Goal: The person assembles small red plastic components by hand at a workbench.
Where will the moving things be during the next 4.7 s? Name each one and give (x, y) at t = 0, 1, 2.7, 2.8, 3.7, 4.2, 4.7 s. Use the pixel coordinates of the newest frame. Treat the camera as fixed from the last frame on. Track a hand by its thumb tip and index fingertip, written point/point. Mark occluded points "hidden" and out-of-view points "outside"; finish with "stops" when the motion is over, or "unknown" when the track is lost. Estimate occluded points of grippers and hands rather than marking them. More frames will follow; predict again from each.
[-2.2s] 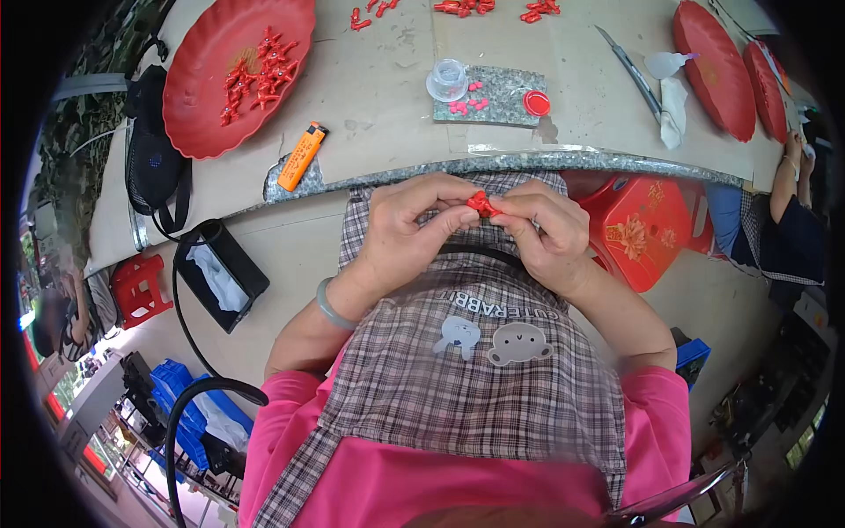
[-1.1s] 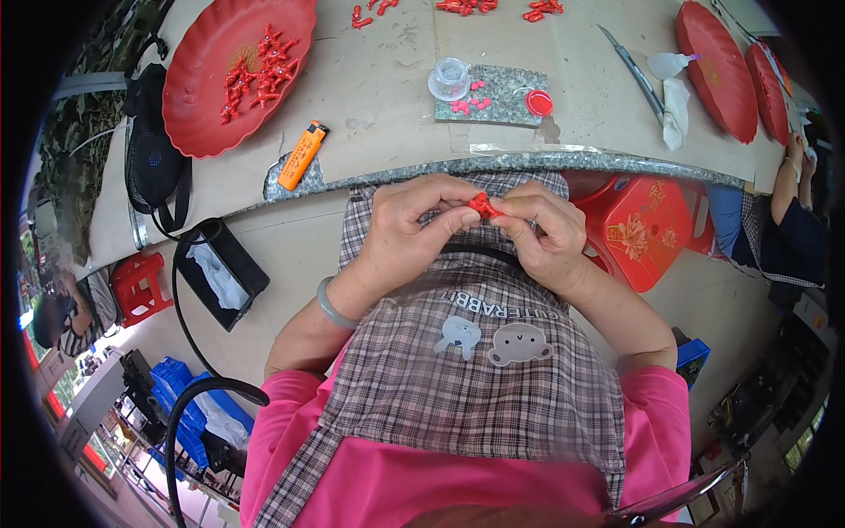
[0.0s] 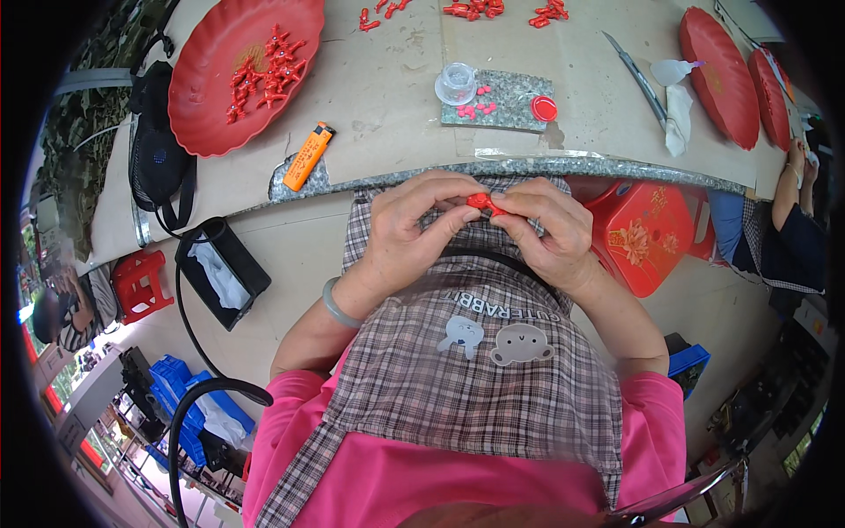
red plastic figurine body: (482, 202) (480, 204) (469, 193) (466, 191) (390, 161) (416, 170) (452, 191)
small red plastic arm piece: (403, 4) (403, 4) (403, 4) (403, 4) outside (532, 107) (493, 184)
left hand: (474, 210)/(478, 192) (471, 208)/(476, 170) (459, 203)/(460, 176) (455, 200)/(454, 173) (366, 162)/(388, 143) (409, 178)/(420, 139) (485, 201)/(480, 184)
right hand: (491, 219)/(498, 200) (499, 203)/(496, 187) (517, 157)/(509, 133) (522, 139)/(512, 113) outside (547, 103)/(542, 95) (508, 192)/(502, 181)

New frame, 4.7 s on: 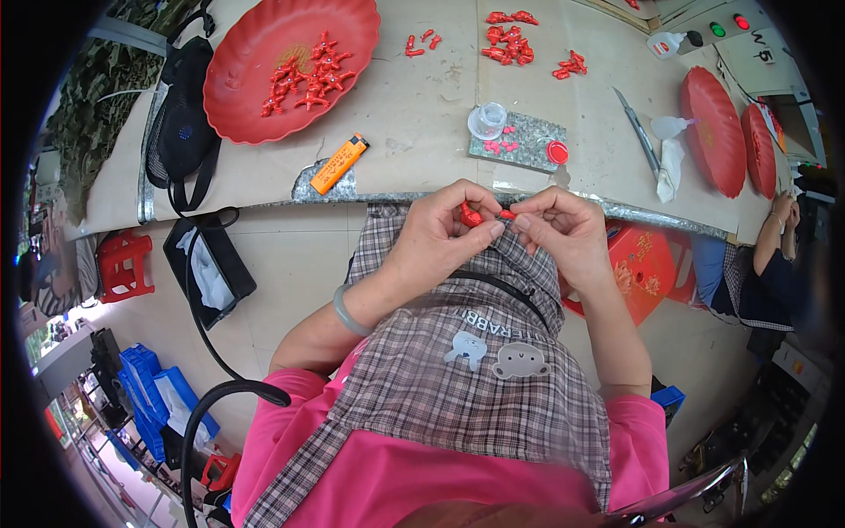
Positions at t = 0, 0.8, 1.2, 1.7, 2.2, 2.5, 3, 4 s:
red plastic figurine body: (470, 215) (474, 216) (479, 206) (489, 215) stops
small red plastic arm piece: (507, 214) (510, 216) (559, 177) (567, 157) (562, 158) (560, 156) (560, 158) (573, 161)
left hand: (498, 228)/(496, 212) (497, 229)/(494, 209) (479, 208)/(498, 197) (492, 218)/(502, 207) stops
right hand: (518, 222)/(514, 212) (515, 220)/(514, 208) (563, 183)/(561, 173) (576, 160)/(576, 153) (577, 161)/(573, 154) (574, 163)/(572, 153) (577, 164)/(570, 154) (579, 165)/(577, 157)

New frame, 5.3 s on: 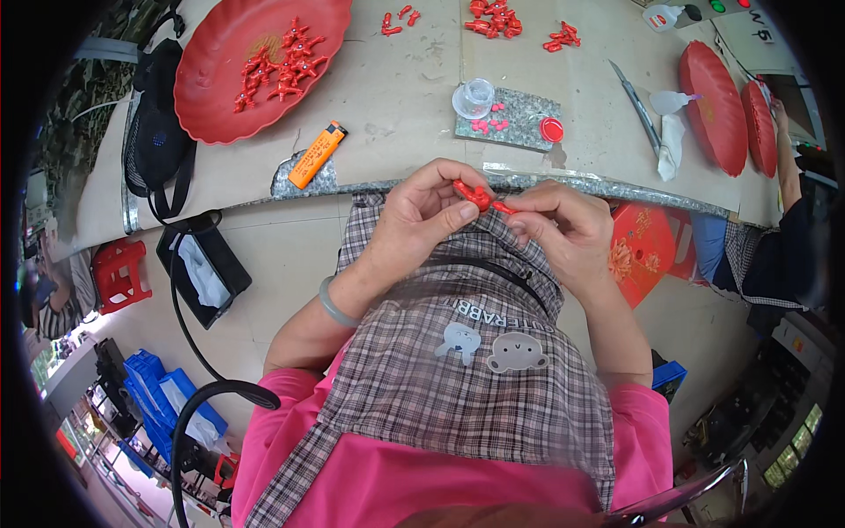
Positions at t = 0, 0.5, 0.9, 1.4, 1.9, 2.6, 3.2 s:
red plastic figurine body: (473, 195) (482, 202) (485, 205) (485, 215) (485, 223) (482, 216) (482, 232)
small red plastic arm piece: (502, 207) (500, 214) (501, 217) (501, 225) (499, 233) (501, 230) (497, 244)
left hand: (476, 210)/(483, 181) (475, 209)/(484, 185) (478, 212)/(490, 190) (479, 220)/(489, 205) (479, 228)/(487, 215) (484, 230)/(492, 203) (484, 244)/(489, 227)
right hand: (513, 216)/(508, 203) (510, 219)/(508, 207) (506, 225)/(507, 211) (506, 236)/(510, 219) (500, 234)/(505, 225) (498, 236)/(508, 222) (498, 250)/(504, 239)

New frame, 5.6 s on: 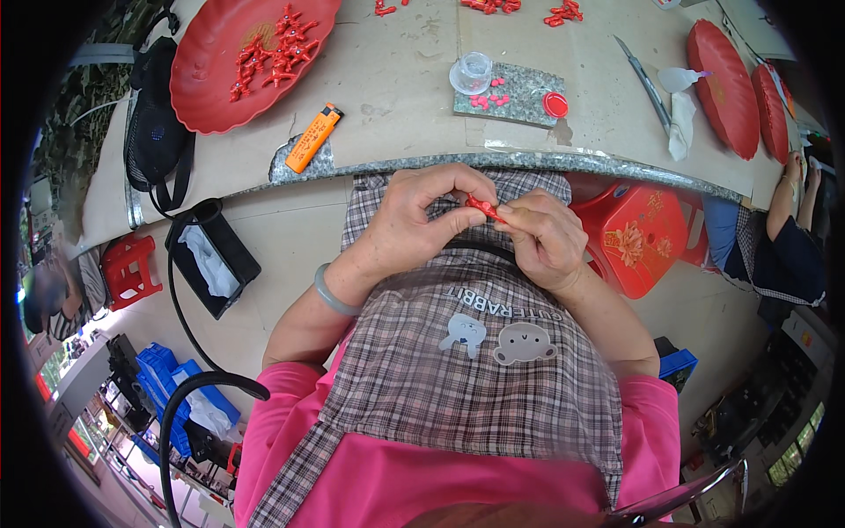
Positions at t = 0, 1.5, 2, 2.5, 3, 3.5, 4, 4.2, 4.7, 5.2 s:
red plastic figurine body: (483, 207) (484, 192) (485, 192) (485, 193) (483, 187) (319, 68) (297, 55) stops
small red plastic arm piece: (499, 219) (499, 187) (502, 186) hidden hidden hidden hidden hidden hidden hidden
left hand: (481, 216)/(483, 201) (474, 185)/(488, 175) (468, 178)/(490, 165) (470, 182)/(491, 167) (473, 186)/(488, 166) (322, 82)/(309, 53) (376, 49)/(380, 19) (414, 21)/outside (470, 0)/outside (466, 9)/outside
right hand: (492, 219)/(501, 209) (505, 184)/(502, 184) (512, 167)/(504, 188) (506, 178)/(504, 187) (502, 178)/(500, 184) (570, 159)/(558, 163) (595, 140)/(584, 146) (603, 120)/(595, 118) (569, 40)/(569, 26) (556, 34)/(559, 25)

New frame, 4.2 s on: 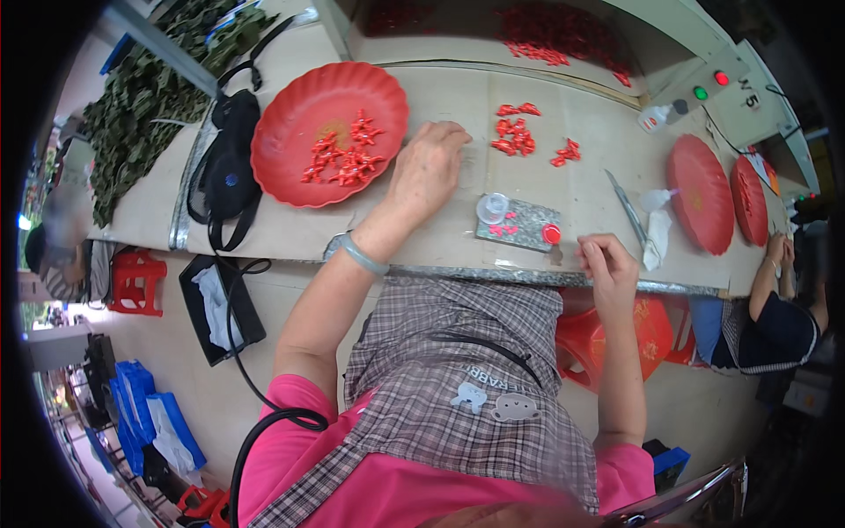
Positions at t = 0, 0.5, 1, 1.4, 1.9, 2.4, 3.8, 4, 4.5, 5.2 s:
red plastic torso piece: (503, 147) (503, 147) (499, 148) (467, 170) (477, 281) (502, 297) stops
small red plastic leg piece: (557, 161) (557, 161) (557, 161) (557, 161) (558, 169) (534, 272) (547, 270) (555, 250) (549, 238) (544, 240)
left hand: (455, 155)/(467, 137) (498, 140)/(517, 140) (494, 149)/(506, 140) (462, 177)/(467, 162) (467, 265)/(476, 263) (502, 287)/(511, 283) (503, 311)/(509, 289) (502, 313)/(513, 293) (496, 311)/(516, 296) (500, 309)/(515, 300)
right hand: (587, 243)/(581, 241) (568, 176)/(569, 164) (559, 171)/(562, 162) (556, 168)/(556, 161) (562, 171)/(563, 163) (537, 273)/(542, 251) (558, 278)/(555, 270) (570, 256)/(566, 249) (581, 254)/(568, 238) (578, 261)/(565, 243)

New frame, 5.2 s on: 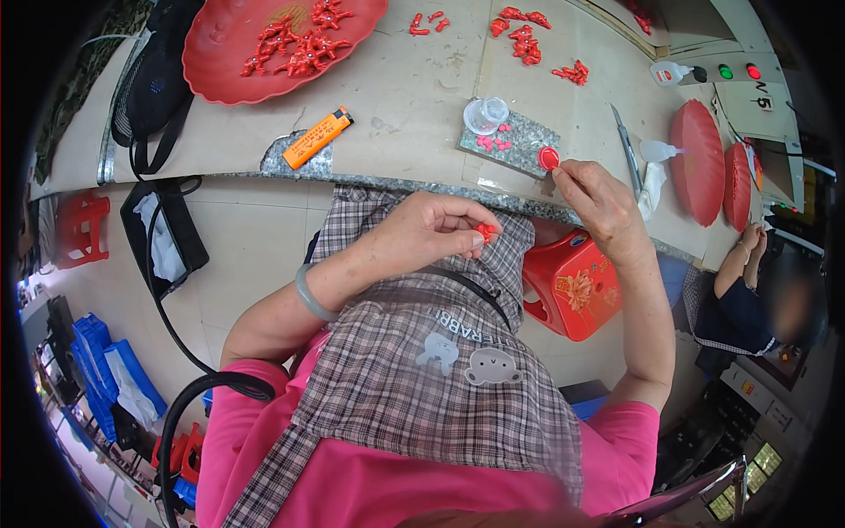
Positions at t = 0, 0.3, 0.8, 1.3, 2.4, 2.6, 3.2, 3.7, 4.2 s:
red plastic torso piece: (485, 231) (485, 230) (484, 229) (486, 212) (487, 218) (486, 219) (488, 220) (486, 230) (488, 233)
small red plastic leg piece: (553, 166) (558, 167) (561, 170) (566, 188) (503, 229) (501, 229) (499, 229) (496, 231) (496, 244)
left hand: (479, 240)/(497, 230) (479, 239)/(497, 229) (481, 236)/(497, 228) (482, 220)/(498, 210) (479, 226)/(489, 208) (478, 228)/(489, 210) (477, 230)/(493, 210) (477, 231)/(493, 217) (475, 236)/(496, 222)
right hand: (573, 196)/(564, 173) (580, 192)/(570, 172) (582, 193)/(569, 174) (573, 194)/(573, 182) (507, 237)/(508, 226) (504, 238)/(509, 226) (507, 237)/(510, 224) (503, 248)/(506, 236) (497, 248)/(508, 232)

